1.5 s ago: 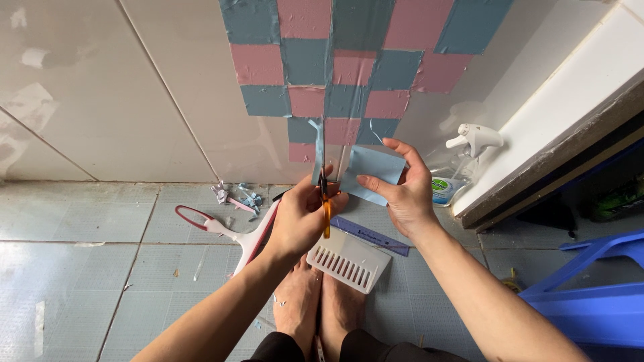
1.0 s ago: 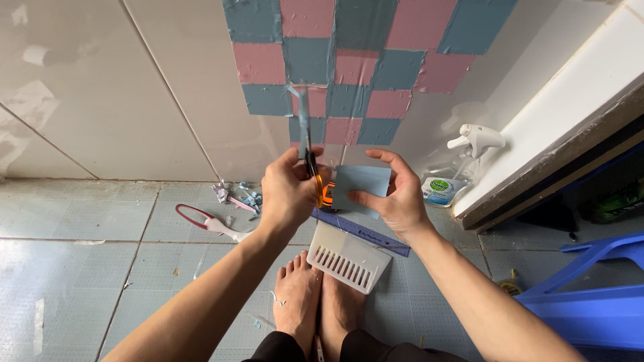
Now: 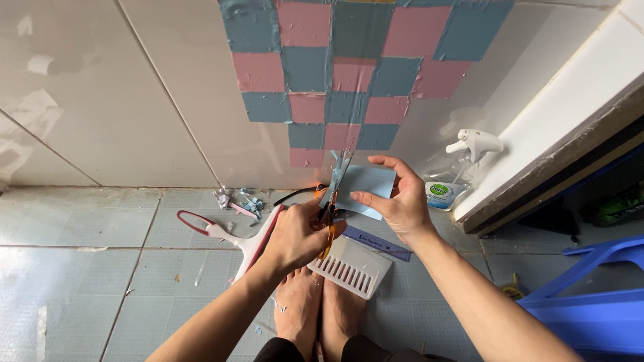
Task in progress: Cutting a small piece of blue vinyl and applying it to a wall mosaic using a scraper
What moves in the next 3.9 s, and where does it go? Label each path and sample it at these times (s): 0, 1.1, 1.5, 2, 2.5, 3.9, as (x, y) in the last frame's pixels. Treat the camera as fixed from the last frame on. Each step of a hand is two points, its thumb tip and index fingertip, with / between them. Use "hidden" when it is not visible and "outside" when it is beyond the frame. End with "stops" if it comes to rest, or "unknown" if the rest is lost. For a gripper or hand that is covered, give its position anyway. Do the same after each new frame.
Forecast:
orange-handled scissors: (330, 204) (317, 261) (321, 268) (340, 263) stops
small blue vinyl square: (364, 190) (362, 176) (368, 165) (366, 191) (400, 199) (427, 137)
left hand: (339, 231)/(331, 199) (318, 283)/(305, 258) (313, 278)/(306, 275) (356, 204)/(362, 173) (395, 185)/(402, 175) (434, 132)/(429, 126)
right hand: (350, 198)/(369, 158) (362, 178)/(367, 159) (372, 166)/(342, 177) (365, 181)/(340, 198) (392, 175)/(363, 186) (455, 134)/(475, 105)

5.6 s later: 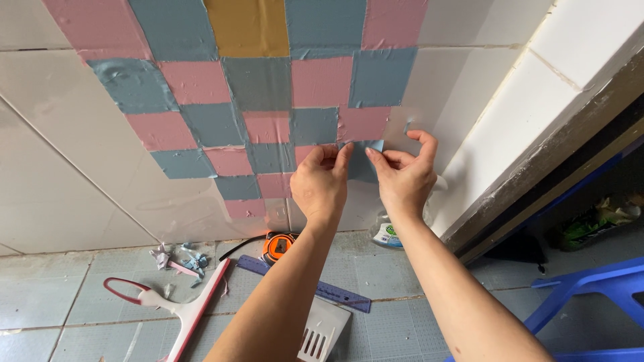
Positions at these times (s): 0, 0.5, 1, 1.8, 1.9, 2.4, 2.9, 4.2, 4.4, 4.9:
orange-handled scissors: outside outside outside outside outside (270, 361) hidden outside stops
white slotted plastic scraper: (323, 330) (323, 330) (323, 330) (323, 330) (323, 330) (291, 340) outside (335, 185) (338, 190) (346, 185)
left hand: (349, 149)/(341, 158) (348, 147)/(333, 164) (343, 149)/(332, 168) (270, 329)/(278, 314) (270, 327)/(277, 314) (240, 356)/(278, 329) unknown
right hand: (372, 153)/(409, 138) (370, 142)/(409, 140) (369, 145)/(411, 141) outside/(286, 315) (304, 361)/(284, 315) (320, 337)/(292, 310) (309, 358)/(282, 338) (352, 211)/(333, 198) (357, 211)/(337, 199) (358, 204)/(346, 192)

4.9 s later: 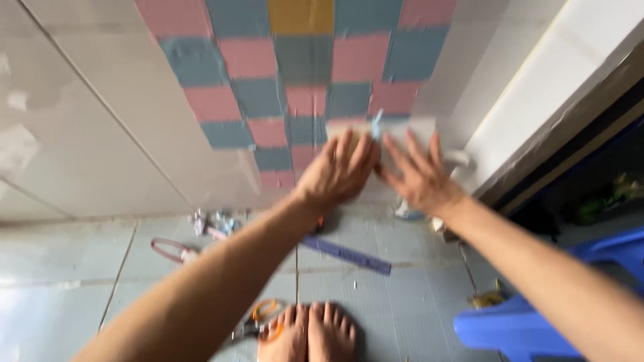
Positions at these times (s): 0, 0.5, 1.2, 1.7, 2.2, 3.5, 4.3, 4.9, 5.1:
white slotted plastic scraper: (380, 147) (383, 154) (385, 157) (377, 163) (376, 149) (371, 150) (374, 159) (353, 169) (360, 183)
left hand: (362, 166)/(373, 145) (308, 327)/(320, 331) (323, 318)/(318, 307) (335, 319)/(325, 305) (377, 219)/(404, 191) (362, 166)/(390, 141) (368, 177)/(391, 153) (357, 184)/(365, 169) (356, 188)/(360, 180)
right hand: (385, 171)/(374, 159) (387, 165)/(362, 158) (399, 168)/(367, 161) (398, 174)/(363, 165) (383, 180)/(366, 152) (380, 173)/(379, 167) (389, 187)/(386, 185) (380, 210)/(369, 198) (374, 221)/(377, 198)

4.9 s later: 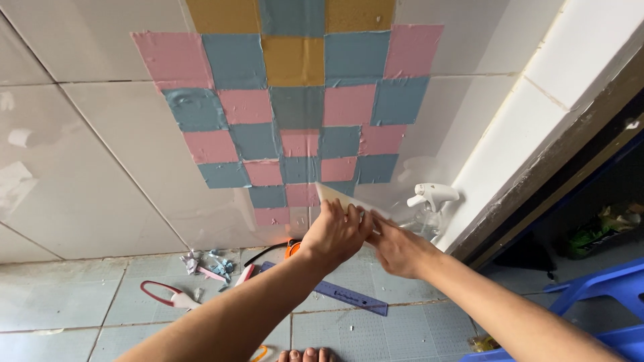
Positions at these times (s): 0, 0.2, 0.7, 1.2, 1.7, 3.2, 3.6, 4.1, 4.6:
white slotted plastic scraper: (348, 208) (355, 221) (347, 205) (345, 209) (350, 218) (360, 215) (371, 226) (377, 223) (350, 224)
left hand: (352, 223)/(359, 209) (351, 227)/(355, 218) (343, 226)/(339, 216) (342, 228)/(341, 210) (348, 237)/(346, 223) (368, 240)/(362, 221) (369, 234)/(368, 212) (373, 226)/(373, 207) (354, 235)/(351, 214)
right hand: (374, 248)/(364, 236) (369, 259)/(371, 236) (419, 219)/(409, 207) (422, 226)/(399, 211) (421, 225)/(401, 210) (422, 217)/(404, 207) (423, 217)/(405, 203) (407, 207)/(401, 200) (407, 206)/(407, 201)

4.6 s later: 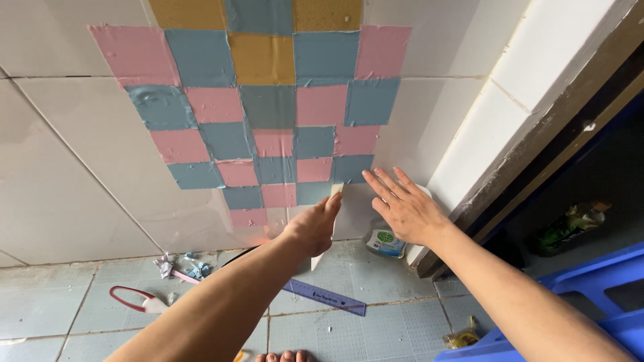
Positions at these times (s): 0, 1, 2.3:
white slotted plastic scraper: (328, 223) (346, 218) (299, 297)
left hand: (332, 234)/(329, 213) (337, 222)/(338, 210) (292, 304)/(283, 292)
right hand: (384, 205)/(384, 200) (384, 208)/(379, 201) (389, 218)/(382, 201)

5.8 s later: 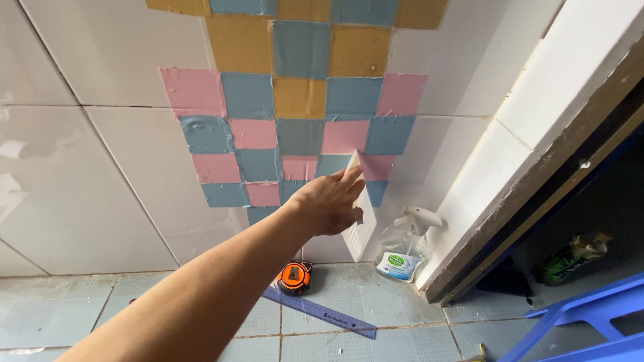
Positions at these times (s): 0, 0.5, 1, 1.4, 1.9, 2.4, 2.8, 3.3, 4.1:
white slotted plastic scraper: (358, 206) (320, 225) (291, 178) (305, 136) (305, 154) (301, 189) (296, 179) (307, 229) outside
left hand: (345, 211)/(351, 211) (302, 229)/(316, 224) (264, 189)/(285, 178) (280, 158)/(296, 121) (279, 173)/(294, 140) (276, 209)/(288, 180) (270, 201)/(282, 173) (268, 251)/(247, 242) (303, 295)/(304, 300)

